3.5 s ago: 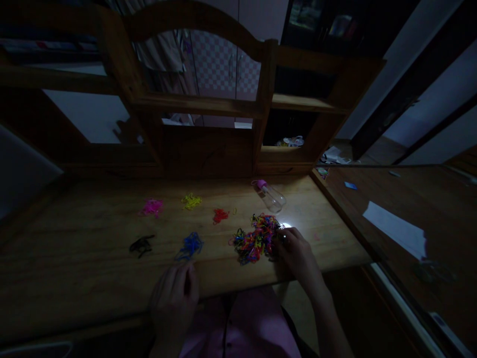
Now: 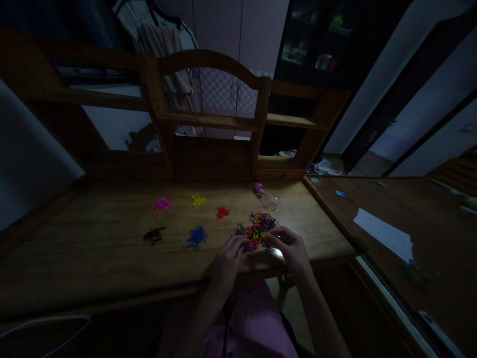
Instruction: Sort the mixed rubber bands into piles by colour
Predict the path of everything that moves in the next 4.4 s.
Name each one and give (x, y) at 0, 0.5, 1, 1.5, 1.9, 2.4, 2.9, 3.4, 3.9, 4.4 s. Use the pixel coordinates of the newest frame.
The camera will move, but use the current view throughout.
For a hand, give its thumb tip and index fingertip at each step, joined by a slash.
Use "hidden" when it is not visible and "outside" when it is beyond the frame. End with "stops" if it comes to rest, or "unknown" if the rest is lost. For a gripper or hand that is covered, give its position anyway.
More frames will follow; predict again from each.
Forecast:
yellow rubber band: (265, 236) (200, 200) (226, 200) (219, 195) (191, 194) hidden hidden hidden hidden hidden
black rubber band: (248, 241) (242, 241) (245, 241) (246, 240) (245, 240) (243, 239) (242, 238) (241, 237) (210, 235) hidden
left hand: (244, 246)/(251, 243) (240, 244)/(245, 243) (243, 244)/(247, 242) (242, 243)/(247, 242) (242, 244)/(247, 242) (240, 243)/(245, 242) (241, 238)/(240, 239) (239, 238)/(239, 237) (206, 235)/(203, 232) unknown
right hand: (269, 237)/(269, 235) (202, 199)/(202, 196) (231, 202)/(223, 200) (225, 199)/(220, 199) (194, 199)/(191, 193) (204, 197)/(201, 189) (268, 217)/(266, 218) (289, 225)/(285, 228) stops

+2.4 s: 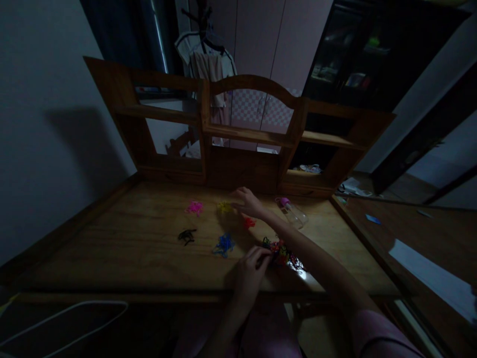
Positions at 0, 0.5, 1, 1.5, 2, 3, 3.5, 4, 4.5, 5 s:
black rubber band: (271, 254) (271, 253) (270, 252) (240, 244) hidden hidden hidden hidden hidden hidden
black rubber band: hidden hidden hidden hidden hidden hidden (268, 247) (266, 247) (260, 249) (184, 236)
left hand: (269, 258)/(273, 258) (271, 253)/(269, 254) (269, 252)/(267, 251) (237, 244)/(232, 240) unknown
right hand: (234, 205)/(232, 197) (301, 236)/(297, 236) (321, 247)/(315, 249) stops

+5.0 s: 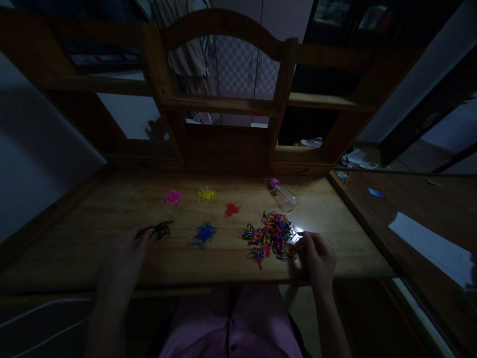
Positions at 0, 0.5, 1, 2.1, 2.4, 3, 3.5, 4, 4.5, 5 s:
black rubber band: hidden hidden hidden (250, 233) (246, 231) (229, 244) (229, 243) (231, 244) (237, 240) (247, 240)
small bunch of black rubber bands: hidden hidden hidden hidden hidden hidden (252, 223) (256, 220) (255, 223) (246, 234)
left hand: (154, 232)/(153, 229) (149, 235)/(152, 231) (242, 242)/(250, 239) (247, 239)/(249, 236) (244, 237)/(246, 236) (225, 247)/(226, 247) (225, 246)/(227, 246) (227, 247)/(229, 246) (235, 245)/(236, 244) (248, 243)/(248, 239)
right hand: (306, 234)/(301, 237) (307, 235)/(302, 237) (307, 236)/(301, 239) (307, 235)/(301, 237) (306, 233)/(300, 235) (257, 227)/(249, 223) (260, 224)/(253, 223) (264, 220)/(256, 222) (264, 224)/(257, 223) (257, 240)/(249, 235)

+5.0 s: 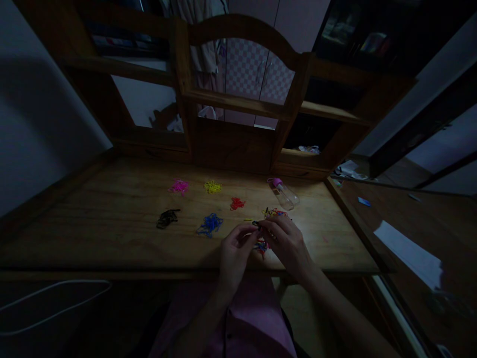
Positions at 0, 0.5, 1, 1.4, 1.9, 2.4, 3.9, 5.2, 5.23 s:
black rubber band: (256, 230) (233, 215) (202, 187) (156, 223) hidden hidden hidden hidden hidden
small bunch of black rubber bands: (256, 224) (266, 220) (257, 217) (180, 226) (167, 224) hidden hidden hidden hidden
yellow rubber band: hidden hidden hidden hidden hidden (247, 222) (249, 200) hidden hidden
left hand: (258, 233)/(257, 229) (231, 217)/(229, 215) (201, 190)/(200, 189) (153, 226)/(155, 224) (150, 227)/(151, 225) (244, 234)/(249, 233) (245, 236)/(250, 233) (271, 246)/(269, 241) (272, 248)/(269, 242)
right hand: (265, 230)/(259, 225) (275, 226)/(270, 221) (265, 224)/(259, 220) (189, 228)/(182, 226) (237, 216)/(233, 212) (310, 227)/(307, 226) (252, 201)/(250, 199) (313, 232)/(306, 235) (314, 233)/(306, 235)

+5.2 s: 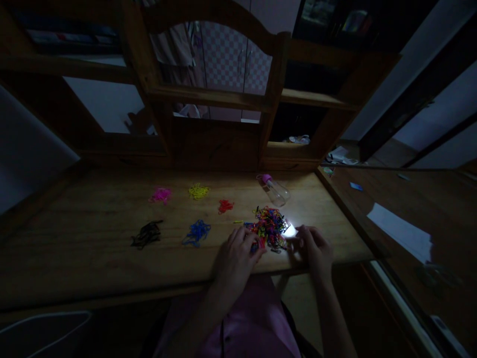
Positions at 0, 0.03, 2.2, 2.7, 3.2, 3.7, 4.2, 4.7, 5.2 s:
yellow rubber band: hidden hidden hidden (287, 247) (287, 240) (293, 227) (270, 238) (243, 220) (205, 193)
pink rubber band: hidden hidden hidden hidden (249, 243) (248, 241) (253, 237) (221, 238) (157, 218)
left hand: (263, 248)/(260, 243) (264, 250)/(261, 244) (155, 187)/(152, 191) (223, 230)/(225, 228) (247, 244)/(250, 247) (246, 243)/(249, 245) (252, 242)/(254, 237) (216, 235)/(216, 235) (157, 219)/(158, 217)
right hand: (305, 228)/(299, 231) (306, 229)/(299, 232) (305, 229)/(298, 231) (294, 250)/(289, 247) (296, 239)/(293, 239) (298, 227)/(296, 226) (273, 239)/(276, 239) (242, 220)/(244, 220) (206, 189)/(208, 184)

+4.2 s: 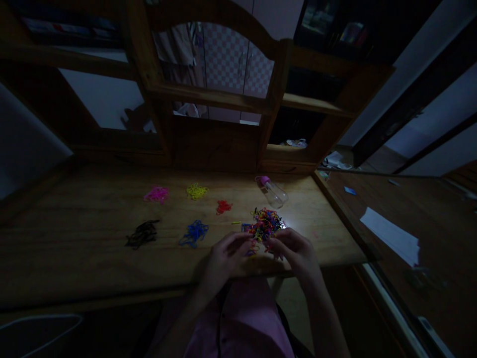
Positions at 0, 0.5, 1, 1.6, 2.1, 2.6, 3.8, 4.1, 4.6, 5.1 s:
yellow rubber band: (268, 240) (241, 221) (203, 193) hidden hidden hidden hidden hidden hidden hidden
pink rubber band: (251, 239) (219, 239) (153, 218) (157, 194) hidden hidden hidden hidden hidden hidden
red rubber band: hidden hidden hidden hidden hidden hidden (251, 233) (251, 240) (239, 237) (241, 239)
left hand: (250, 243)/(252, 239) (214, 236)/(214, 236) (153, 219)/(154, 216) (165, 193)/(167, 193) (235, 251)/(238, 255) (235, 251)/(237, 257) (253, 241)/(253, 237) (251, 241)/(248, 242) (243, 240)/(239, 244) (245, 242)/(241, 246)
right hand: (271, 240)/(274, 240) (241, 221)/(242, 221) (204, 189)/(206, 184) (293, 215)/(291, 214) (276, 210)/(274, 206) (274, 211)/(265, 212) (256, 233)/(257, 234) (268, 231)/(267, 233) (279, 243)/(272, 236) (275, 239)/(272, 238)

